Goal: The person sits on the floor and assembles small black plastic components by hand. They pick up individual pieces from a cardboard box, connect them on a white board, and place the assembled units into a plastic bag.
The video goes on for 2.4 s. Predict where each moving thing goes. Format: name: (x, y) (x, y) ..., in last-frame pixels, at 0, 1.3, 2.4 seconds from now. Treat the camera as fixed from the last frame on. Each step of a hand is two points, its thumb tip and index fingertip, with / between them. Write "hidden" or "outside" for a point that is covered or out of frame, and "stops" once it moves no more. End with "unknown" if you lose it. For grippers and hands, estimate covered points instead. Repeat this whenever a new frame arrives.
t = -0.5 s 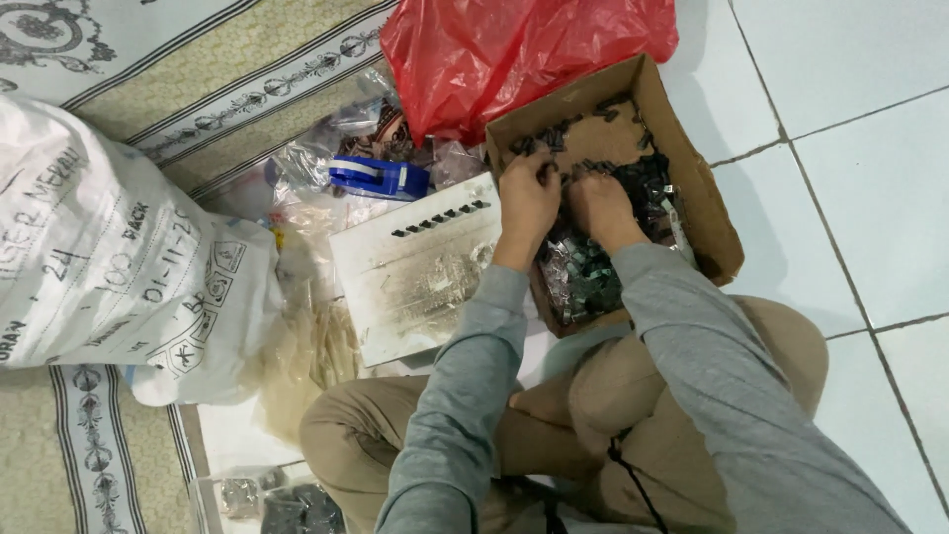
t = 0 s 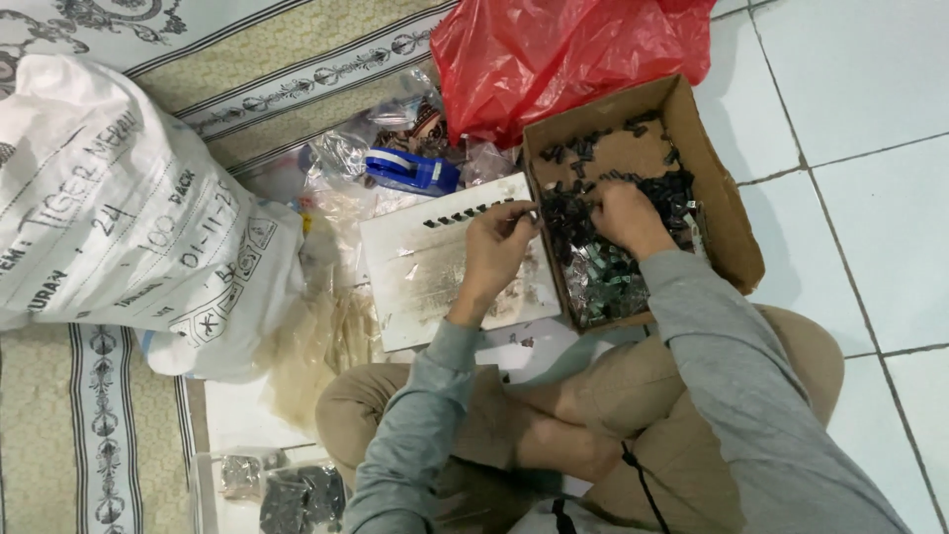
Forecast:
small black plastic piece: (531, 212) (508, 247) (511, 256)
left hand: (531, 222)/(540, 207) (510, 254)/(505, 241) (509, 260)/(512, 249)
right hand: (599, 208)/(597, 199) (523, 243)/(523, 235) (523, 255)/(517, 250)

